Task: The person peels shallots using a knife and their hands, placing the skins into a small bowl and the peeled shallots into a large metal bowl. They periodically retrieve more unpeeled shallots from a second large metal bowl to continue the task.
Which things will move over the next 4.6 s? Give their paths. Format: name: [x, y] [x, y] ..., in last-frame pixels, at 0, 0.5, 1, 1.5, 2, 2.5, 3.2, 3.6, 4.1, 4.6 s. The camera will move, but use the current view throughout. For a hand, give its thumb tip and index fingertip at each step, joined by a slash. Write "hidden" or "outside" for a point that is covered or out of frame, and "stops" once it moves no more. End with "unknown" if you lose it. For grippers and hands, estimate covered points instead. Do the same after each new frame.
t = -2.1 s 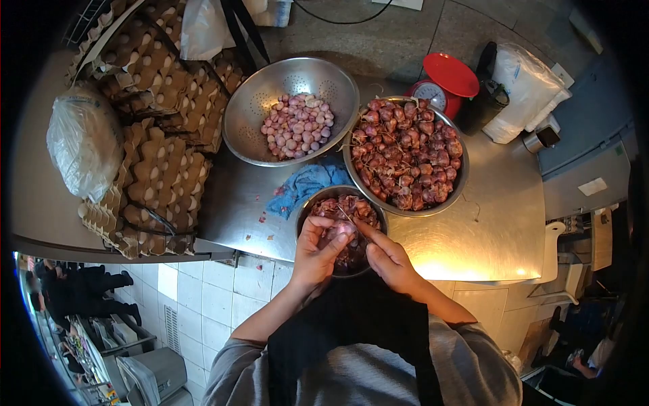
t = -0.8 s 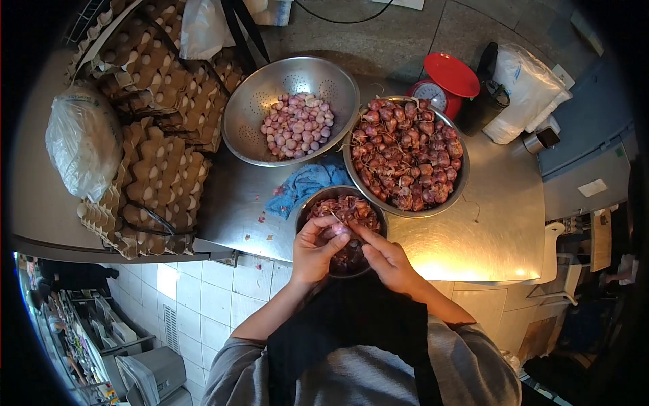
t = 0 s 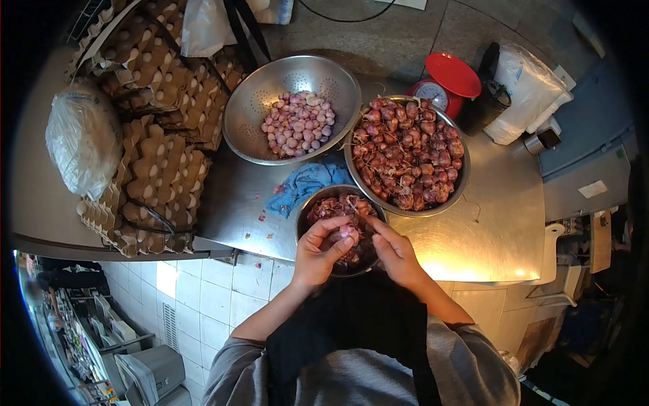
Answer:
small paring knife: [363, 223] [354, 220] [353, 224] [361, 219] [354, 226] [351, 234] [366, 217] [361, 228] [352, 225] [369, 225]
right hand: [372, 242]/[366, 221] [371, 243]/[366, 220] [372, 252]/[363, 226] [376, 240]/[367, 221] [373, 255]/[365, 227] [370, 257]/[363, 229] [380, 237]/[372, 214] [373, 249]/[367, 220] [373, 250]/[367, 221] [377, 240]/[370, 220]

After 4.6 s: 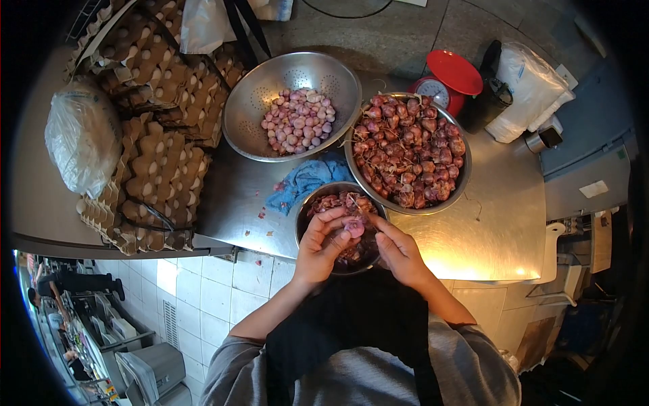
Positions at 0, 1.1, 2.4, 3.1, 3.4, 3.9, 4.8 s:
small paring knife: [369, 222] [368, 217] [373, 213] [366, 226] [349, 238] [352, 226] [371, 221]
left hand: [346, 234]/[344, 212] [345, 234]/[338, 223] [340, 234]/[333, 211] [345, 234]/[349, 219] [340, 232]/[340, 220] [342, 236]/[342, 227] [346, 238]/[347, 221]
right hand: [378, 238]/[370, 218] [377, 235]/[372, 216] [378, 232]/[374, 212] [374, 241]/[367, 220] [366, 256]/[363, 220] [369, 249]/[364, 220] [378, 236]/[370, 216]

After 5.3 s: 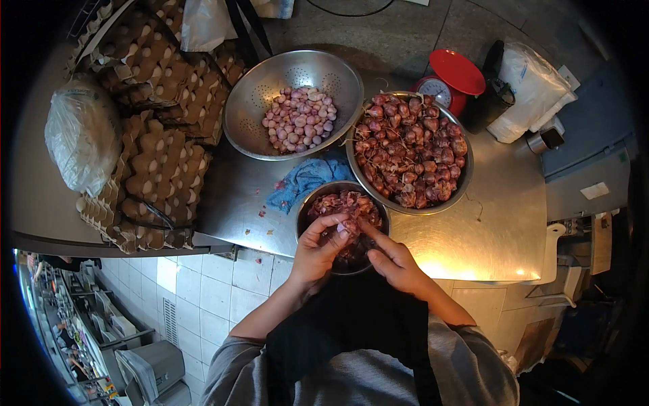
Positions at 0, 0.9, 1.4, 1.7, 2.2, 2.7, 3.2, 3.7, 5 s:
small paring knife: [360, 231] [365, 231] [356, 224] [359, 220] [360, 221] [359, 222] [359, 224] [380, 228] [367, 215]
left hand: [345, 235]/[345, 217] [338, 235]/[335, 216] [348, 241]/[337, 221] [349, 243]/[335, 225] [351, 243]/[335, 224] [349, 242]/[336, 227] [351, 243]/[335, 228] [341, 234]/[329, 219] [339, 233]/[346, 221]
right hand: [371, 252]/[362, 228] [375, 249]/[372, 219] [372, 252]/[362, 229] [372, 250]/[362, 225] [374, 247]/[362, 225] [377, 249]/[362, 227] [376, 252]/[363, 227] [379, 245]/[373, 229] [380, 235]/[374, 210]

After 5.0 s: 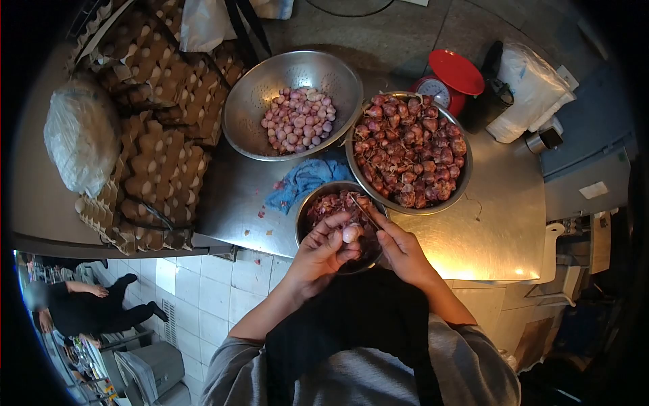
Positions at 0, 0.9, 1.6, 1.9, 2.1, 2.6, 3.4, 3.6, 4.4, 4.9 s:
small paring knife: [367, 215] [353, 225] [360, 226] [356, 243] [356, 248] [367, 244] [356, 225] [331, 242] [345, 230] [360, 218]
reddish-brown shallot: hidden hidden hidden hidden hidden hidden [329, 221] [321, 232] [336, 245] [336, 236]
left hand: [339, 233]/[346, 221] [340, 233]/[347, 218] [315, 132]/[310, 116] [406, 132]/[407, 126] [420, 133]/[422, 124] [415, 147]/[418, 134] [321, 223]/[327, 207] [313, 234]/[316, 217] [336, 254]/[336, 236] [331, 241]/[338, 222]
right hand: [379, 235]/[374, 210] [377, 252]/[366, 229] [377, 248]/[368, 230] [370, 261]/[363, 243] [370, 264]/[363, 246] [383, 265]/[375, 245] [372, 256]/[362, 230] [348, 266]/[342, 237] [354, 257]/[348, 243] [369, 236]/[362, 221]

